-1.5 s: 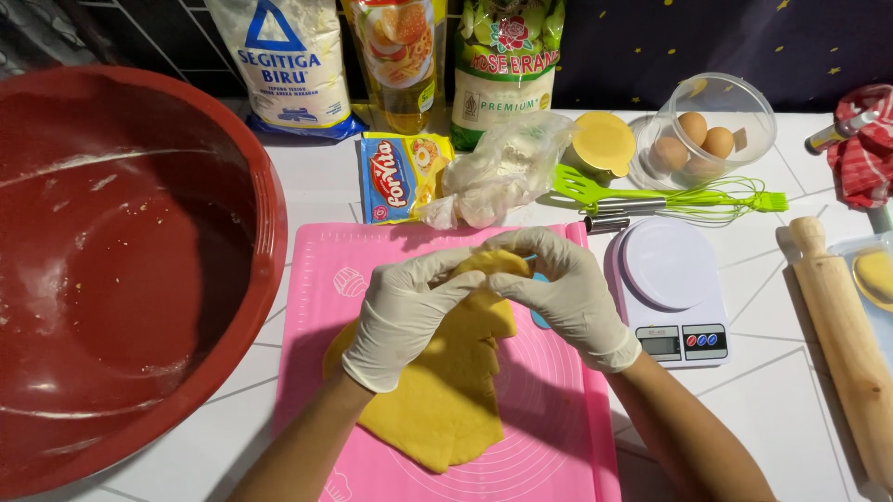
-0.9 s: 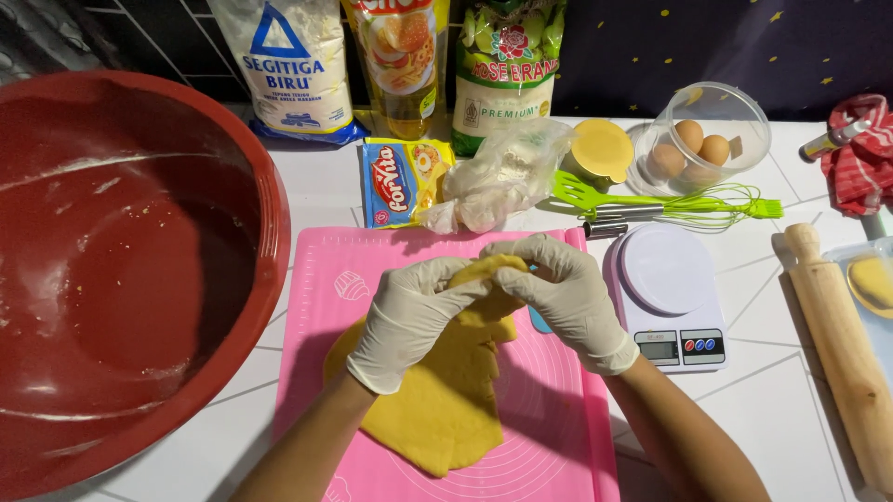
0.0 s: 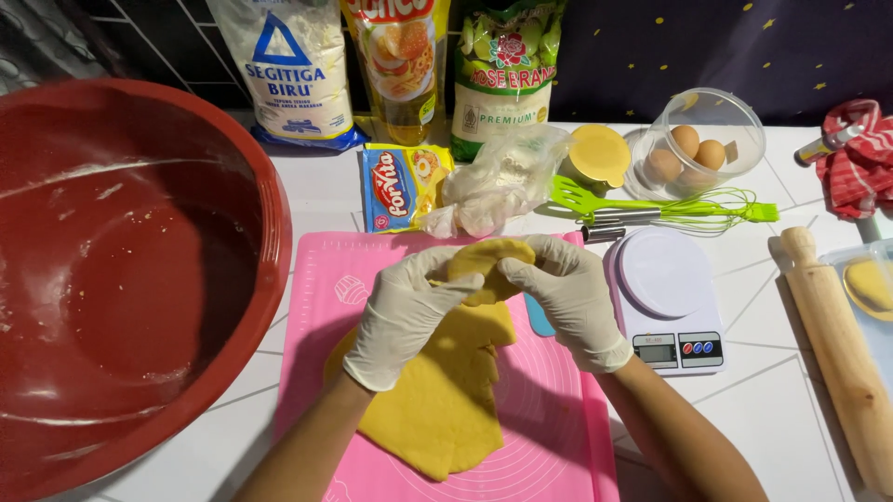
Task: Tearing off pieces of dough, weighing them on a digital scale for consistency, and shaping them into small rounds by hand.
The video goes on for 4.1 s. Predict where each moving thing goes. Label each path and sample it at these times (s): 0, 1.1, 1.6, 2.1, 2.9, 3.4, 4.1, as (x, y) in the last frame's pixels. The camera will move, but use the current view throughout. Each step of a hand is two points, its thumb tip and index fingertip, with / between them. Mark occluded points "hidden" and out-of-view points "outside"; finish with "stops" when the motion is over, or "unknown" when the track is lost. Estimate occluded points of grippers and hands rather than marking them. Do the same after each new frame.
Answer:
small round piece of yellow dough: (488, 266) (480, 272) (487, 289) (483, 287) (482, 297) stops
left hand: (495, 281)/(482, 255) (490, 281)/(476, 262) (497, 291)/(489, 275) (496, 281)/(487, 259) (495, 292)/(481, 272) (487, 275)/(479, 257) (495, 283)/(485, 261)
right hand: (489, 268)/(494, 244) (474, 284)/(479, 259) (487, 292)/(495, 268) (487, 293)/(495, 269) (489, 299)/(497, 278) (491, 284)/(492, 267) (491, 286)/(497, 275)

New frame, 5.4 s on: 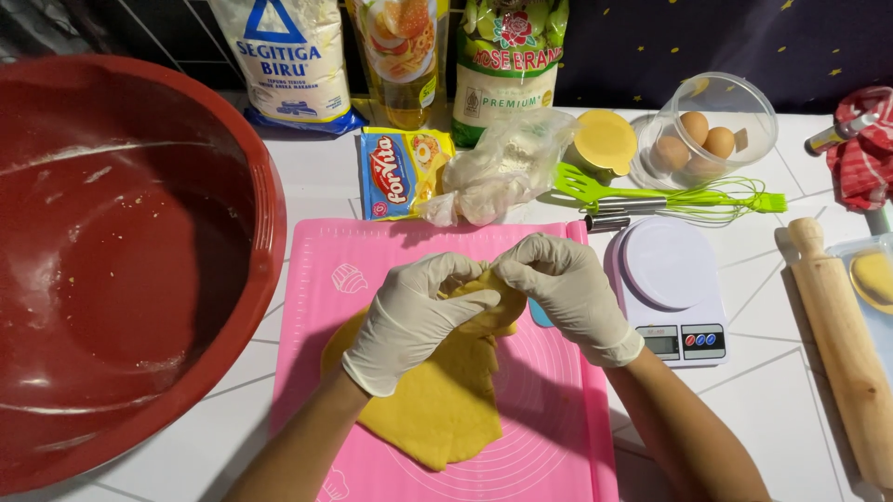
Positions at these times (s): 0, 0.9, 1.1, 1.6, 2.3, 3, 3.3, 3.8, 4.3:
small round piece of yellow dough: (491, 297) (487, 287) (489, 282) (491, 275) (491, 281) (489, 291) (483, 293) (480, 295) (494, 289)
left hand: (497, 301)/(482, 280) (488, 273)/(476, 261) (492, 274)/(484, 260) (488, 281)/(474, 263) (493, 282)/(484, 263) (492, 288)/(480, 273) stops
right hand: (499, 271)/(502, 273) (499, 282)/(506, 271) (496, 273)/(502, 262) (498, 283)/(507, 269) (487, 286)/(490, 261) (499, 270)/(495, 266) (488, 271)/(488, 271) (482, 279)/(488, 281) (499, 250)/(480, 258)

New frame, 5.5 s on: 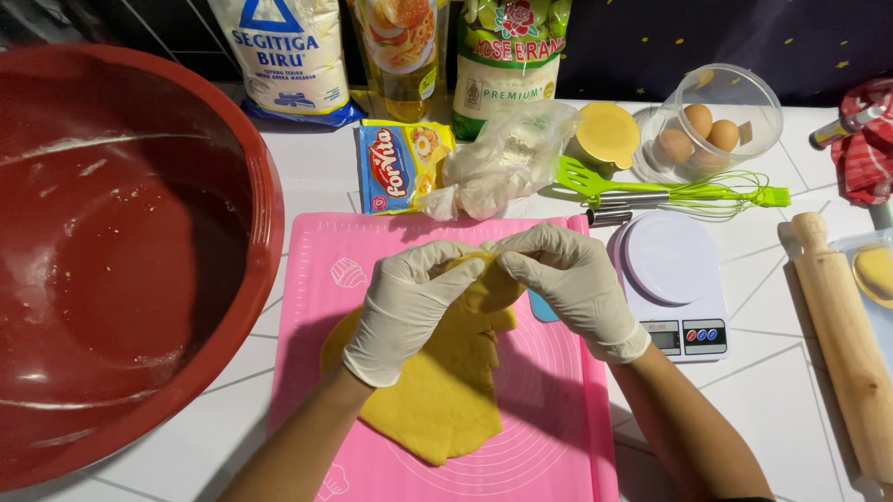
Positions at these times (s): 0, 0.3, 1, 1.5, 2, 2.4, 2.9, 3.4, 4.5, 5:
left hand: (491, 263)/(487, 252) (490, 269)/(482, 257) (500, 280)/(492, 263) (497, 283)/(490, 272) (492, 281)/(486, 269) (493, 282)/(488, 268) (487, 276)/(483, 266) (496, 279)/(489, 269) (490, 261)/(481, 251) (501, 279)/(491, 264)
right hand: (499, 262)/(499, 248) (487, 267)/(489, 261) (491, 259)/(493, 256) (507, 243)/(490, 257) (488, 270)/(481, 248) (483, 282)/(484, 268) (498, 266)/(499, 261) stops

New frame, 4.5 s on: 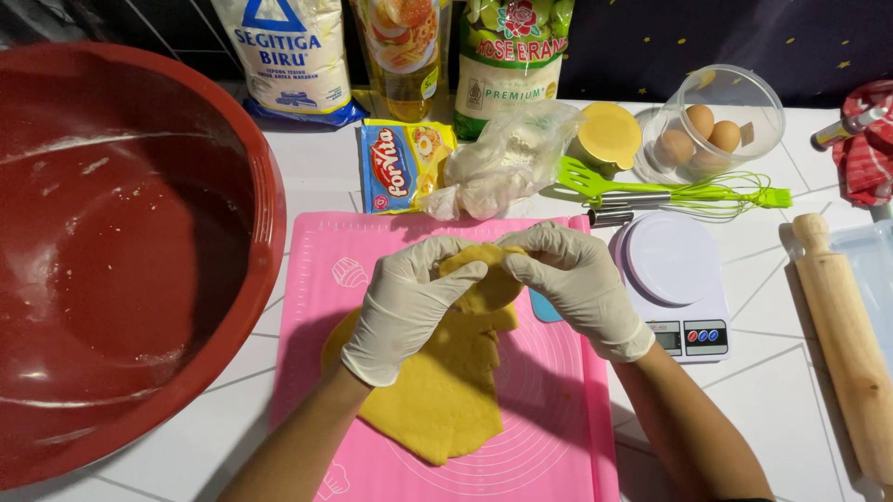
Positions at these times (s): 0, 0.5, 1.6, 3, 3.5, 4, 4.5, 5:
small round piece of yellow dough: (487, 275) (486, 284) (486, 272) (485, 275) (485, 283) (482, 289) (489, 269) (472, 255)
left hand: (493, 261)/(483, 251) (503, 278)/(494, 263) (494, 271)/(484, 252) (492, 262)/(486, 253) (499, 268)/(495, 262) (480, 251)/(476, 271) (495, 271)/(491, 257) (493, 259)/(476, 238)
right hand: (500, 265)/(500, 251) (503, 262)/(503, 257) (489, 274)/(489, 251) (492, 270)/(494, 248) (492, 277)/(497, 259) (485, 275)/(486, 255) (491, 263)/(493, 234) (489, 276)/(500, 267)

